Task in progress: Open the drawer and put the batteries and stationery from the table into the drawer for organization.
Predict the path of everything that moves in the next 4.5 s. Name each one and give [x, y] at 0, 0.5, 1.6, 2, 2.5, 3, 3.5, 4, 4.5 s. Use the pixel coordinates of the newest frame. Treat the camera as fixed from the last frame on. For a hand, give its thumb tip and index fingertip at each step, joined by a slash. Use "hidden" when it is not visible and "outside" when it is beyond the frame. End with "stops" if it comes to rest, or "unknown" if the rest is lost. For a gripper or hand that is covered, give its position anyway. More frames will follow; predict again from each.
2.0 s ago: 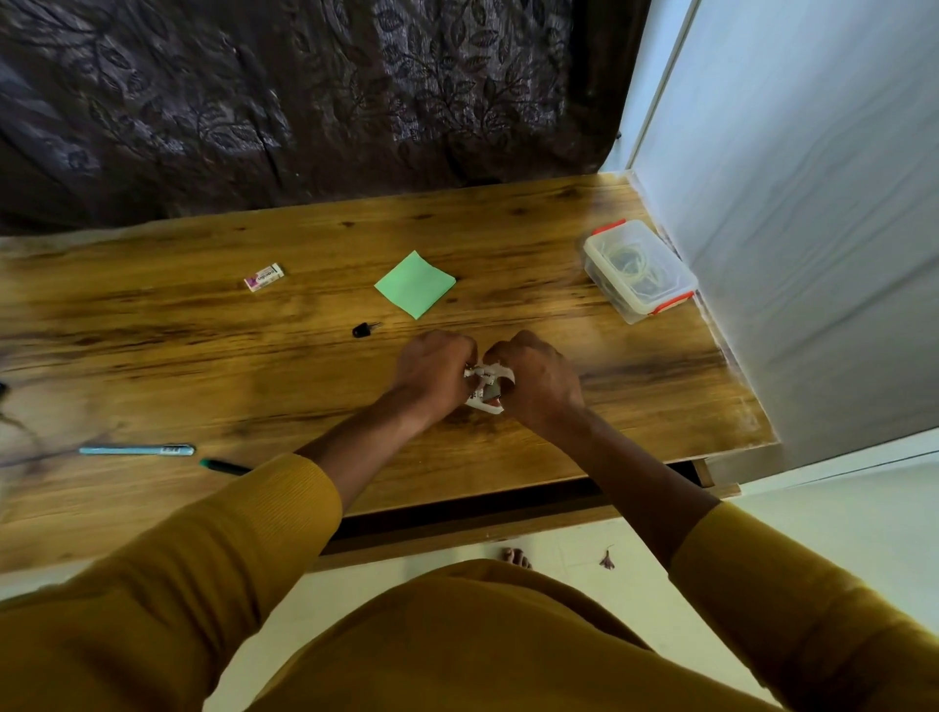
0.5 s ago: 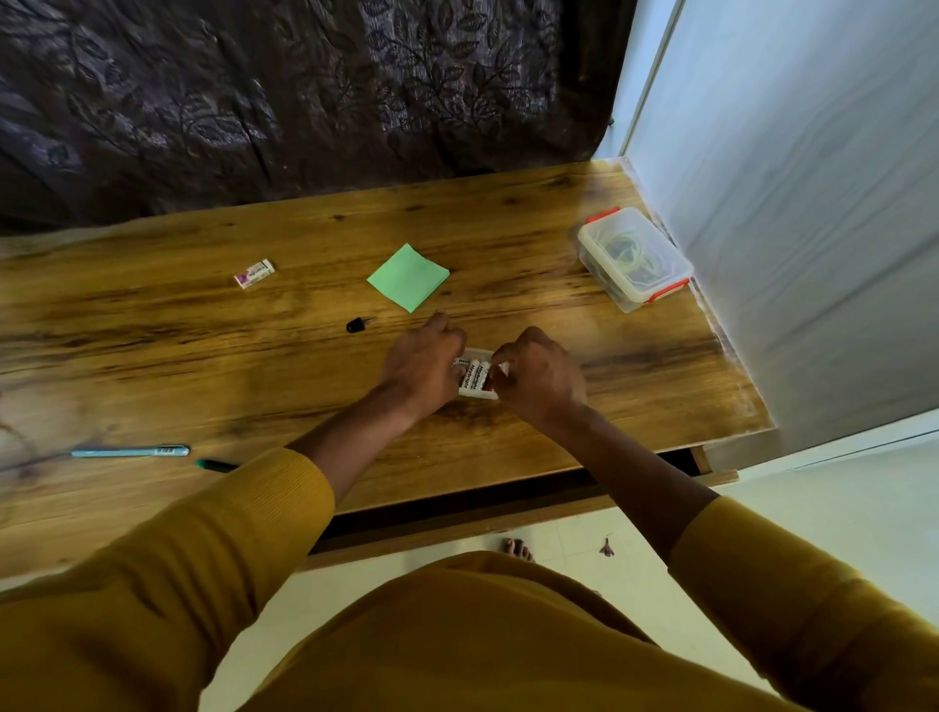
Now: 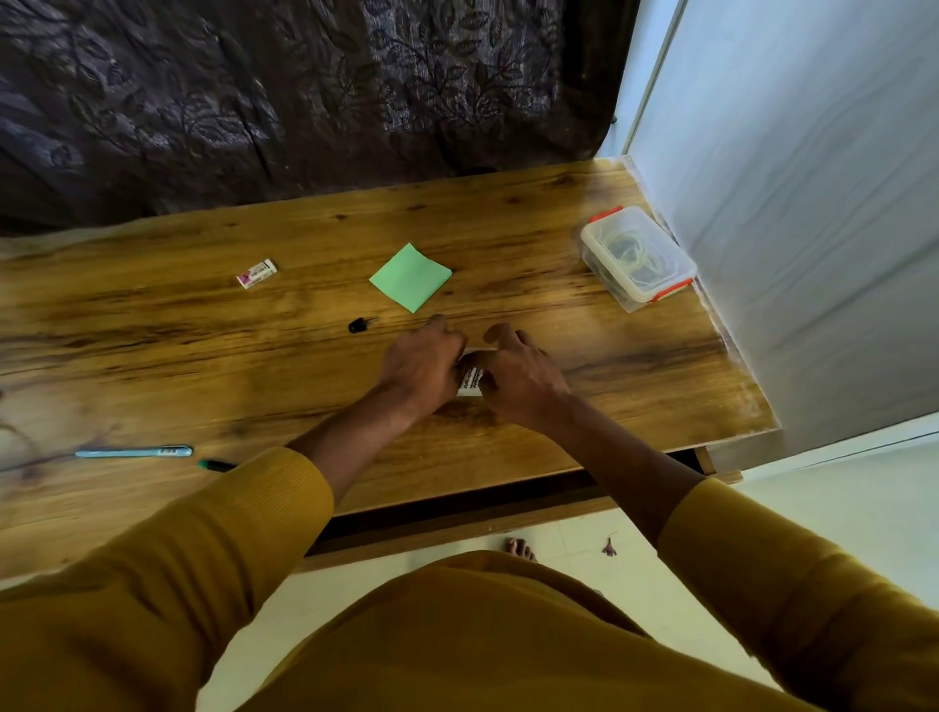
left hand: [459, 371]/[457, 354] [460, 374]/[456, 360] [461, 361]/[458, 360] [460, 368]/[453, 360] [448, 368]/[456, 363] [456, 381]/[445, 349] [446, 374]/[427, 348] [469, 424]/[465, 417] [479, 502]/[477, 509]
right hand: [481, 378]/[459, 361] [470, 377]/[482, 365] [473, 373]/[469, 359] [472, 377]/[466, 364] [483, 371]/[482, 356] [489, 376]/[472, 364] [490, 378]/[476, 359] [493, 406]/[490, 389] [502, 494]/[509, 498]

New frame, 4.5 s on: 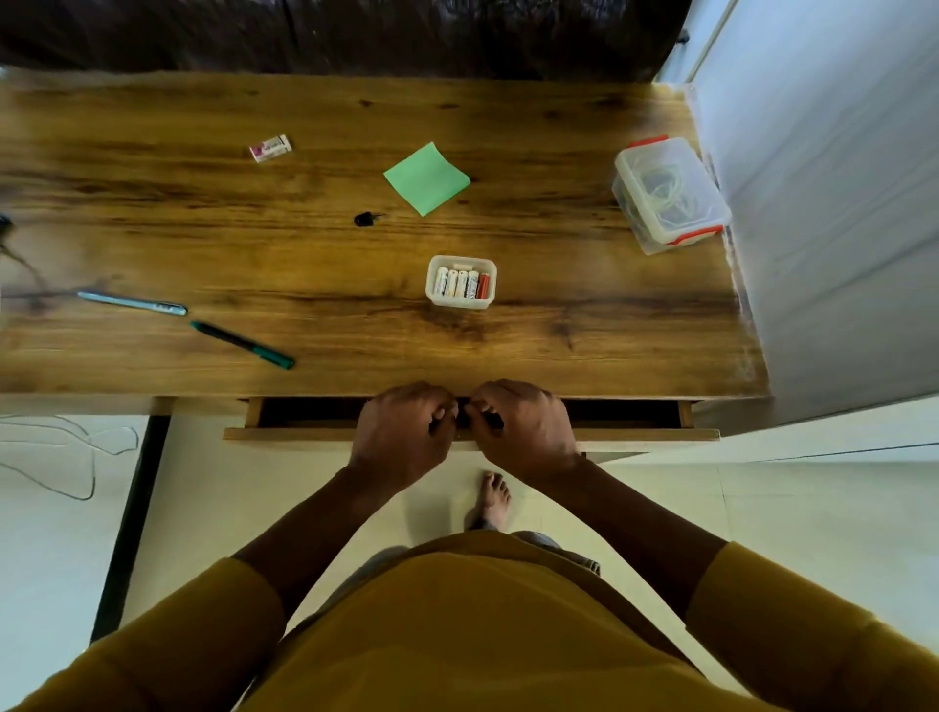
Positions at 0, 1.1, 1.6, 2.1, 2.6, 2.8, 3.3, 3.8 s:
wooden drawer: [469, 421] [466, 473] [465, 528] [465, 562] [467, 585] [469, 595] stops
left hand: [450, 407]/[448, 414] [448, 539]/[430, 547] [460, 636]/[448, 644] outside/[454, 706] outside outside [453, 554]/[464, 550] [407, 303]/[414, 288]
right hand: [474, 403]/[481, 409] [468, 541]/[471, 538] [479, 630]/[483, 633] outside/[482, 709] outside outside [496, 554]/[479, 568] [503, 332]/[497, 322]

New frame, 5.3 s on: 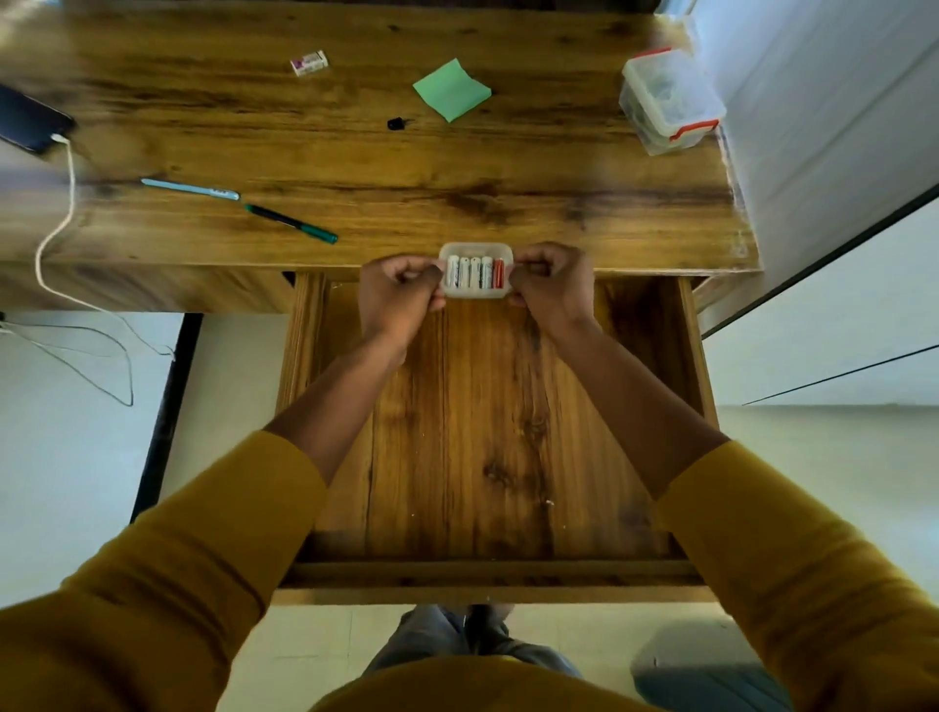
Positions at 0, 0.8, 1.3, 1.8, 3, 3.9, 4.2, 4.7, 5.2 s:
small clear tub of batteries: [475, 270] [474, 368] stops
light blue pen: [191, 188] [191, 188] [191, 188] [191, 188] [190, 187] [269, 225] [329, 323] [414, 437] [413, 439]
green and black pen: [292, 223] [292, 223] [292, 223] [292, 223] [294, 222] [328, 259] [377, 305] [435, 414] [437, 430]
left hand: [437, 267]/[440, 262] [445, 377]/[445, 364] [444, 382]/[443, 370] [385, 359]/[386, 348] [196, 201]/[208, 181] [249, 219]/[251, 209] [316, 300]/[316, 288] [407, 415]/[409, 406] [407, 410]/[403, 401]
right hand: [510, 269]/[512, 263] [506, 370]/[504, 358] [502, 372]/[504, 361] [452, 318]/[441, 310] [286, 226]/[284, 207] [315, 268]/[315, 256] [372, 319]/[370, 310] [434, 426]/[433, 417] [437, 441]/[438, 428]

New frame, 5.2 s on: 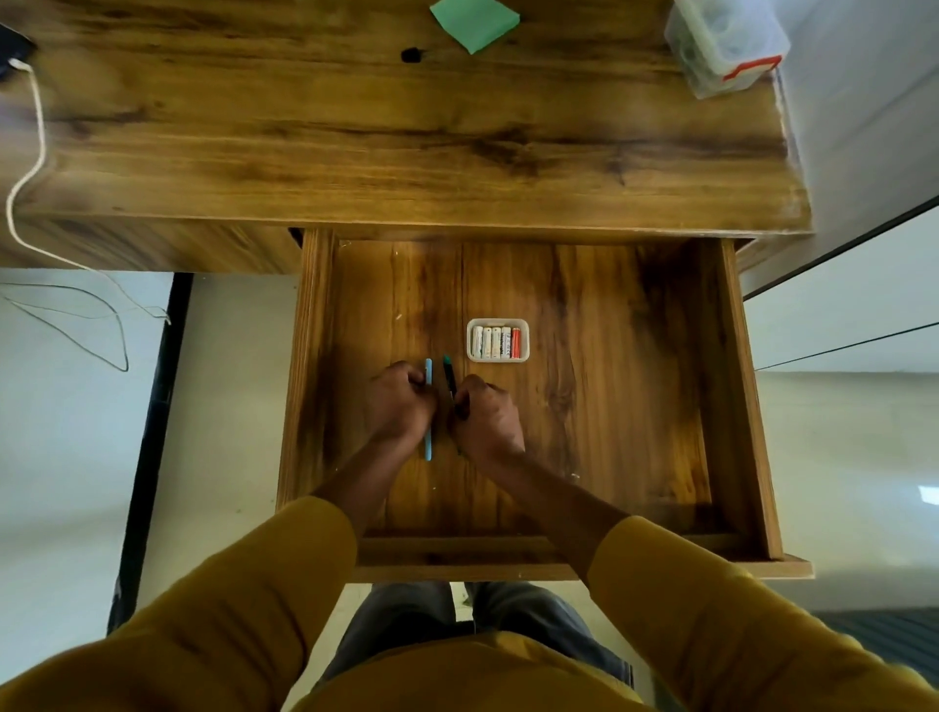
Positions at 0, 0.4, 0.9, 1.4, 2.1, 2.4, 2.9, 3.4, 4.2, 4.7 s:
green sticky note pad: [474, 21] [474, 21] [474, 21] [474, 21] [454, 20] [472, 39] [497, 85] [556, 356] [541, 422] [538, 418]
small black-headed key: [412, 56] [412, 56] [412, 56] [412, 56] [413, 56] [415, 52] [430, 101] [496, 323] [494, 419] [495, 421]
left hand: [427, 380]/[422, 371] [428, 377]/[421, 371] [412, 266]/[418, 265] [389, 108]/[399, 110] [417, 52]/[413, 43] [414, 51]/[416, 42] [430, 96]/[427, 89] [497, 323]/[492, 319] [499, 414]/[498, 413] [495, 406]/[497, 401]
right hand: [459, 413]/[460, 400] [462, 413]/[462, 400] [454, 286]/[444, 276] [460, 117]/[451, 110] [461, 31]/outside [477, 25]/outside [482, 31]/[469, 27] [535, 309]/[521, 306] [543, 387]/[525, 371] [533, 396]/[527, 364]

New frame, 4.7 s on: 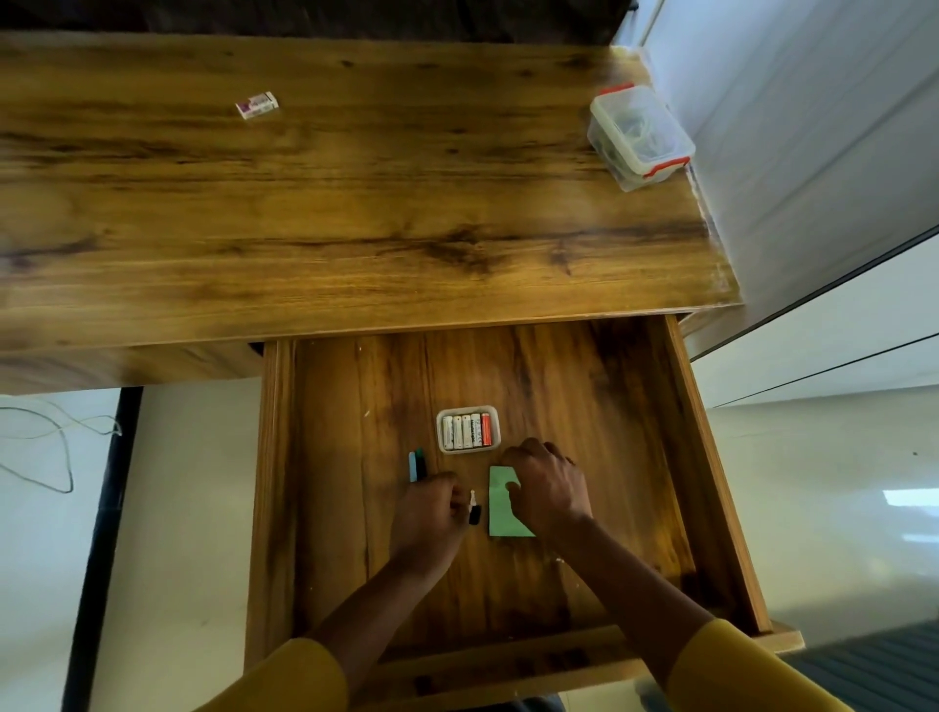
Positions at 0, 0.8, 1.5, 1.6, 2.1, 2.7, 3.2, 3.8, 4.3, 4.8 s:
white and pink eraser: [257, 106] [257, 106] [257, 106] [257, 106] [257, 106] [248, 101] [261, 134] [327, 336] [429, 549] [470, 598]
left hand: [472, 500]/[473, 495] [479, 518]/[484, 496] [365, 348]/[361, 329] [336, 308]/[329, 291] [289, 213]/[255, 197] [291, 201]/[239, 180] [290, 205]/[230, 179] [335, 345]/[348, 338] [444, 524]/[445, 514] [455, 545]/[451, 536]
right hand: [509, 484]/[499, 450] [500, 533]/[497, 467] [391, 336]/[388, 317] [377, 299]/[373, 272] [269, 169]/[268, 146] [244, 129]/[243, 105] [257, 139]/[260, 125] [344, 361]/[339, 330] [436, 556]/[442, 495] [463, 585]/[453, 542]

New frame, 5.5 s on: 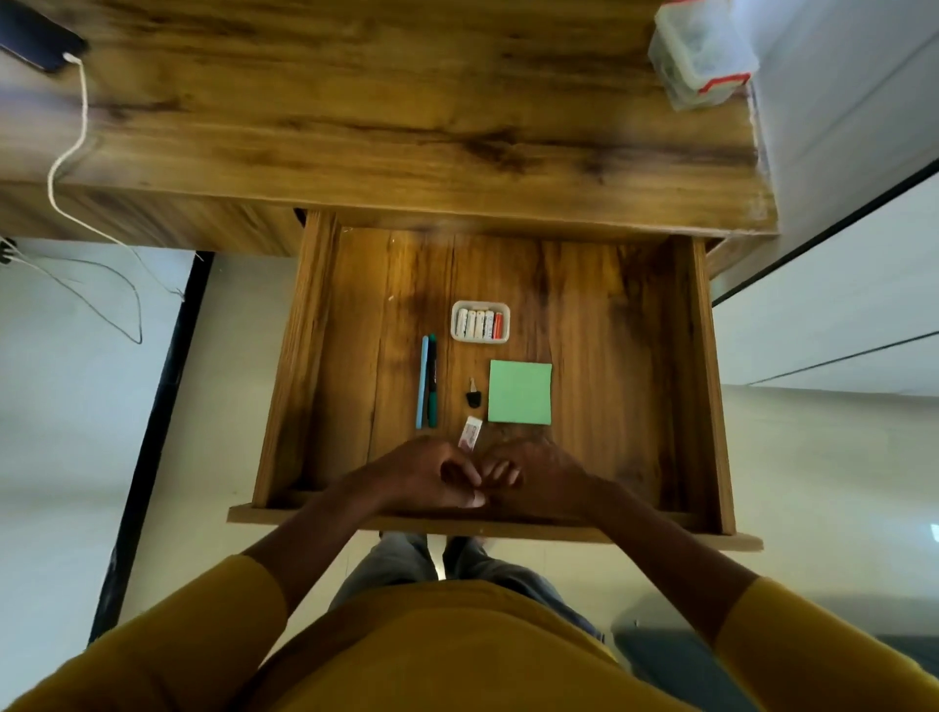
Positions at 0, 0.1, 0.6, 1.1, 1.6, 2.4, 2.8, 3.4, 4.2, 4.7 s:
wooden drawer: [499, 374] [499, 374] [498, 364] [498, 349] [498, 331] [501, 294] [499, 288] [499, 282] [500, 268] [499, 269]
left hand: [484, 500]/[485, 481] [490, 521]/[489, 496] [476, 544]/[484, 487] [481, 505]/[485, 457] [485, 447]/[482, 412] [488, 344]/[484, 255] [492, 309]/[483, 210] [494, 289]/[482, 186] [488, 247]/[474, 198] [484, 235]/[467, 190]
right hand: [487, 483]/[482, 472] [490, 496]/[491, 488] [500, 543]/[491, 509] [497, 503]/[494, 474] [501, 450]/[506, 430] [509, 343]/[521, 275] [507, 313]/[517, 210] [507, 291]/[516, 191] [523, 257]/[527, 221] [527, 233]/[528, 216]

